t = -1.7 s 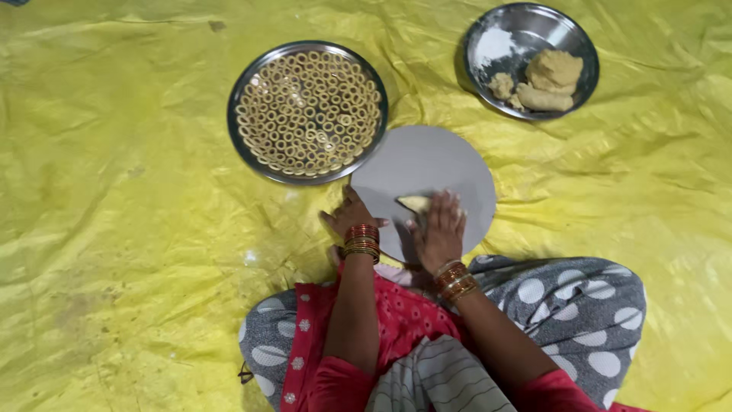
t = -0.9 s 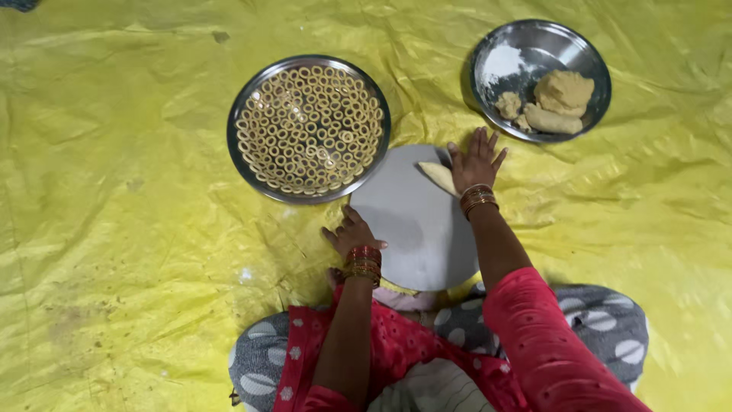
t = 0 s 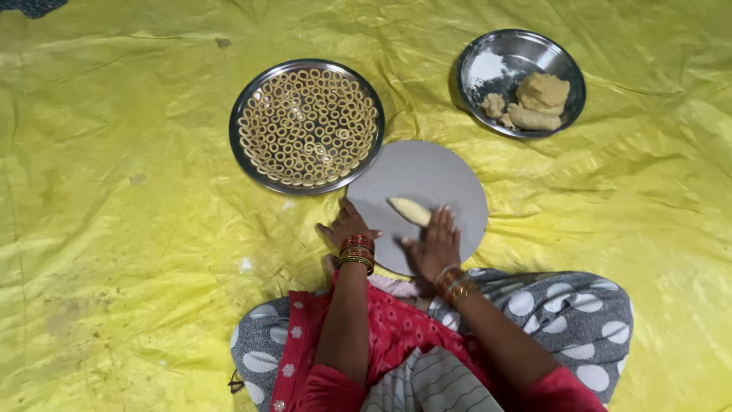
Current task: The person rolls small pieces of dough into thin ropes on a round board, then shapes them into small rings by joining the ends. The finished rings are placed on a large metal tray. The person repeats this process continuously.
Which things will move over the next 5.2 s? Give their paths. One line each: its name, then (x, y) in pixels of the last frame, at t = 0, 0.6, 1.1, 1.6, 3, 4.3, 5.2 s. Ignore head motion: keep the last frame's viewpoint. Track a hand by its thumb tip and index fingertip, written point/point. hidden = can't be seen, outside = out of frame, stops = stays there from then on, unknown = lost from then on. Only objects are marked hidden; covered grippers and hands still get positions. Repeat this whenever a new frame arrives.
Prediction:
pale dough rope: (417, 215) (438, 172) (425, 186) (413, 224) (417, 225) (420, 222) (422, 229)
left hand: (381, 237)/(339, 199) (380, 240)/(338, 202) (380, 239)/(338, 201) (380, 236)/(342, 198) (372, 239)/(342, 205) (369, 235)/(345, 206) (411, 236)/(421, 220)
right hand: (402, 236)/(440, 211) (450, 148)/(469, 131) (421, 187)/(446, 155) (398, 246)/(421, 213) (379, 248)/(399, 216) (388, 222)/(416, 196) (420, 238)/(423, 211)

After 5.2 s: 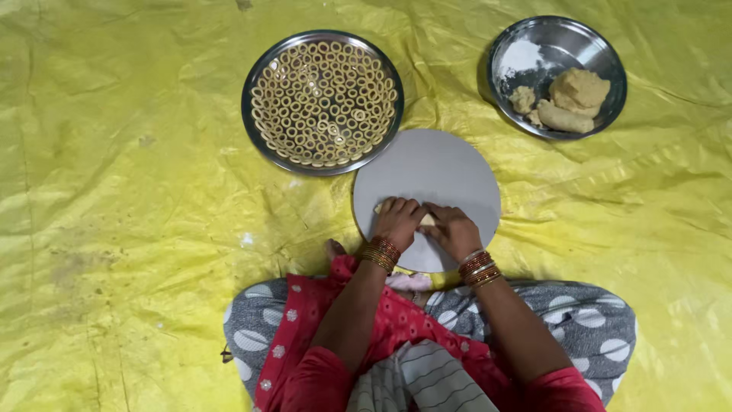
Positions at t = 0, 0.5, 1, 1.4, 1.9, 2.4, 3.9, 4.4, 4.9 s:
pale dough rope: (424, 219) (437, 209) (455, 215) (450, 201) (443, 188) (432, 202) (437, 173) (437, 197) (429, 224)
thick curved dough piece: hidden hidden (365, 166) (379, 179) (373, 178) (373, 170) stops
left hand: (413, 223)/(424, 209) (415, 203)/(427, 188) (368, 169)/(354, 154) (383, 184)/(373, 175) (366, 194)/(361, 163) (373, 191)/(365, 167) (378, 196)/(351, 167) (380, 215)/(344, 165) (381, 211)/(352, 163)
right hand: (420, 227)/(428, 200) (435, 211)/(432, 208) (460, 198)/(452, 192) (459, 194)/(464, 177) (450, 210)/(453, 181) (401, 194)/(429, 164) (417, 156)/(447, 132) (407, 185)/(446, 160) (392, 239)/(421, 212)

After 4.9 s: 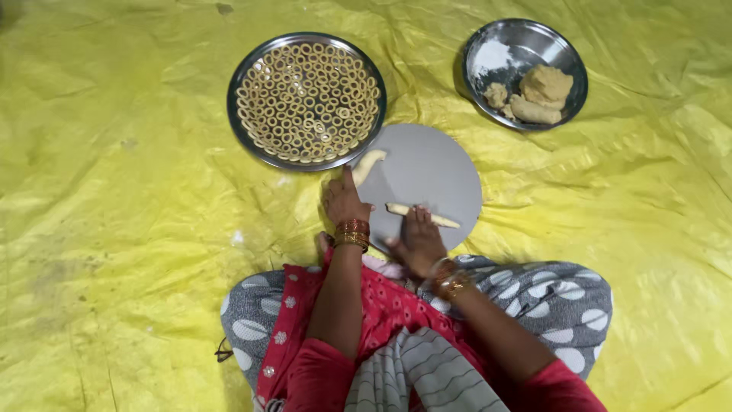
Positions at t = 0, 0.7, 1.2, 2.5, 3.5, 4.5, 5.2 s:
left hand: (374, 208)/(344, 162) (486, 248)/(456, 192) (453, 221)/(442, 188) (363, 179)/(383, 168) (398, 194)/(410, 202) (394, 205)/(410, 202) (384, 196)/(397, 208)
right hand: (386, 234)/(412, 207) (466, 200)/(409, 200) (473, 204)/(414, 198) (463, 213)/(405, 200) (470, 208)/(421, 197) (469, 206)/(432, 186) (468, 203)/(424, 189)

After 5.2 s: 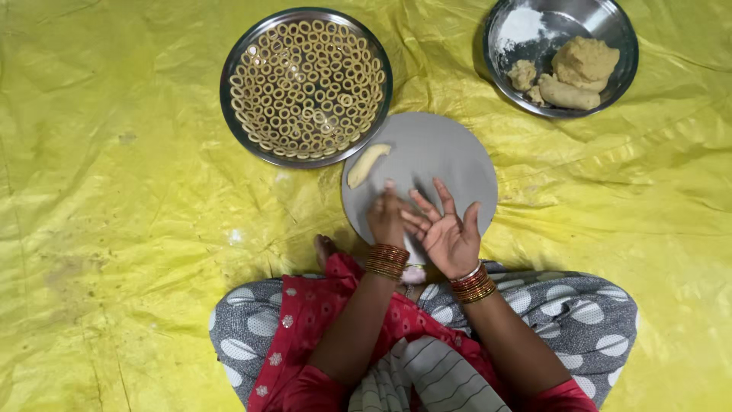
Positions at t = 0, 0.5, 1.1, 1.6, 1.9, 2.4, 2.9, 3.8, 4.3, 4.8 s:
pale dough rope: (430, 217) (430, 217) (430, 217) (430, 217) (430, 217) (430, 217) (430, 217) (423, 214) (416, 206) (418, 214)
left hand: (388, 188)/(403, 201) (427, 195)/(425, 207) (407, 187)/(427, 178) (407, 183)/(415, 203) (448, 219)/(454, 208) (449, 219)/(452, 229) (446, 203)/(449, 220) (404, 218)/(403, 197) (396, 206)/(388, 195) (407, 219)/(408, 191)
right hand: (479, 205)/(432, 184) (478, 204)/(411, 196) (486, 201)/(416, 192) (468, 207)/(408, 205) (450, 215)/(423, 218) (450, 224)/(431, 224) (435, 227)/(434, 220) (464, 192)/(462, 199) (425, 215)/(436, 199) (425, 216)/(427, 202)

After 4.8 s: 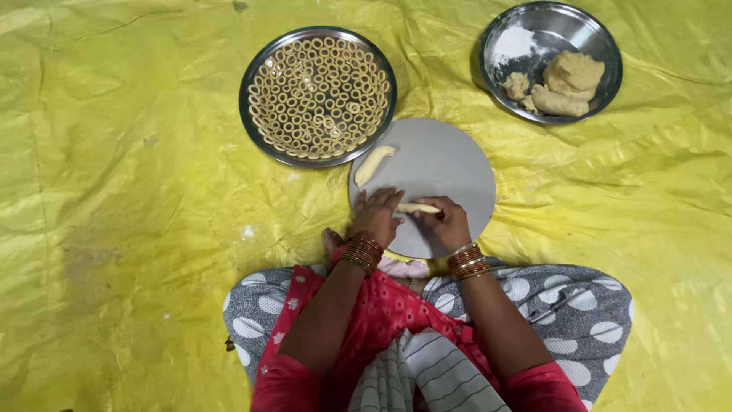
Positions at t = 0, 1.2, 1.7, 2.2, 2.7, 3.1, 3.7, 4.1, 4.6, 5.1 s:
pale dough rope: (412, 207) (436, 196) (432, 210) (432, 206) (431, 203) (431, 205) (432, 209) (461, 163) (427, 205) (438, 201)
short thin dough piece: hidden (377, 182) (360, 172) (350, 175) stops
left hand: (401, 218)/(401, 191) (373, 189)/(375, 170) (372, 184)/(364, 170) (380, 215)/(379, 210) (382, 214)/(383, 216) (380, 212)/(380, 213) (380, 209)/(381, 210) (384, 216)/(383, 213) (377, 204)/(375, 204) (342, 210)/(339, 200)
right hand: (418, 214)/(419, 201) (437, 203)/(437, 184) (441, 208)/(450, 188) (411, 181)/(446, 155) (400, 223)/(429, 189) (427, 152)/(462, 129) (403, 224)/(440, 198) (460, 127)/(499, 112) (400, 223)/(437, 194) (392, 197)/(424, 166)

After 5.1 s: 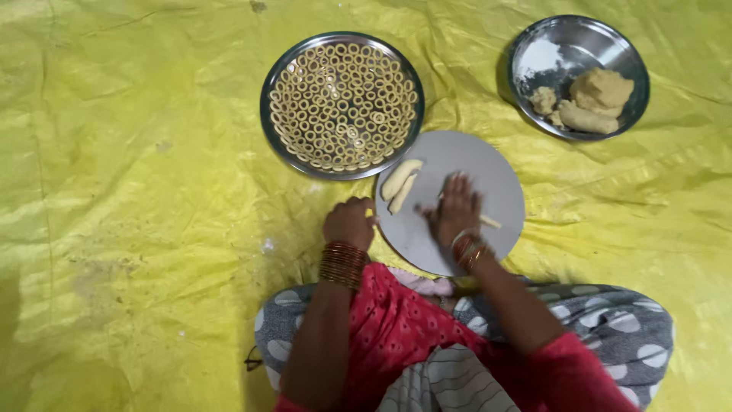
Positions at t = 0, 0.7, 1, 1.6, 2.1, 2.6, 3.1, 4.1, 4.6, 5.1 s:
pale dough rope: (469, 212) (470, 217) (473, 204) (471, 198) (465, 207) (458, 216) (466, 210) (485, 189) (471, 205) (462, 212)
left hand: (377, 218)/(373, 208) (402, 194)/(394, 171) (402, 196)/(393, 177) (401, 198)/(394, 181) (400, 202)/(394, 189) (400, 201)/(392, 188) (397, 196)/(389, 186) (392, 193)/(386, 186) (389, 193)/(378, 170) (391, 195)/(382, 173)
right hand: (421, 206)/(453, 176) (418, 222)/(448, 188) (424, 189)/(457, 158) (423, 174)/(454, 143) (447, 167)/(477, 138) (417, 227)/(448, 192) (428, 217)/(462, 186) (464, 186)/(504, 155) (441, 225)/(472, 185) (430, 234)/(461, 196)

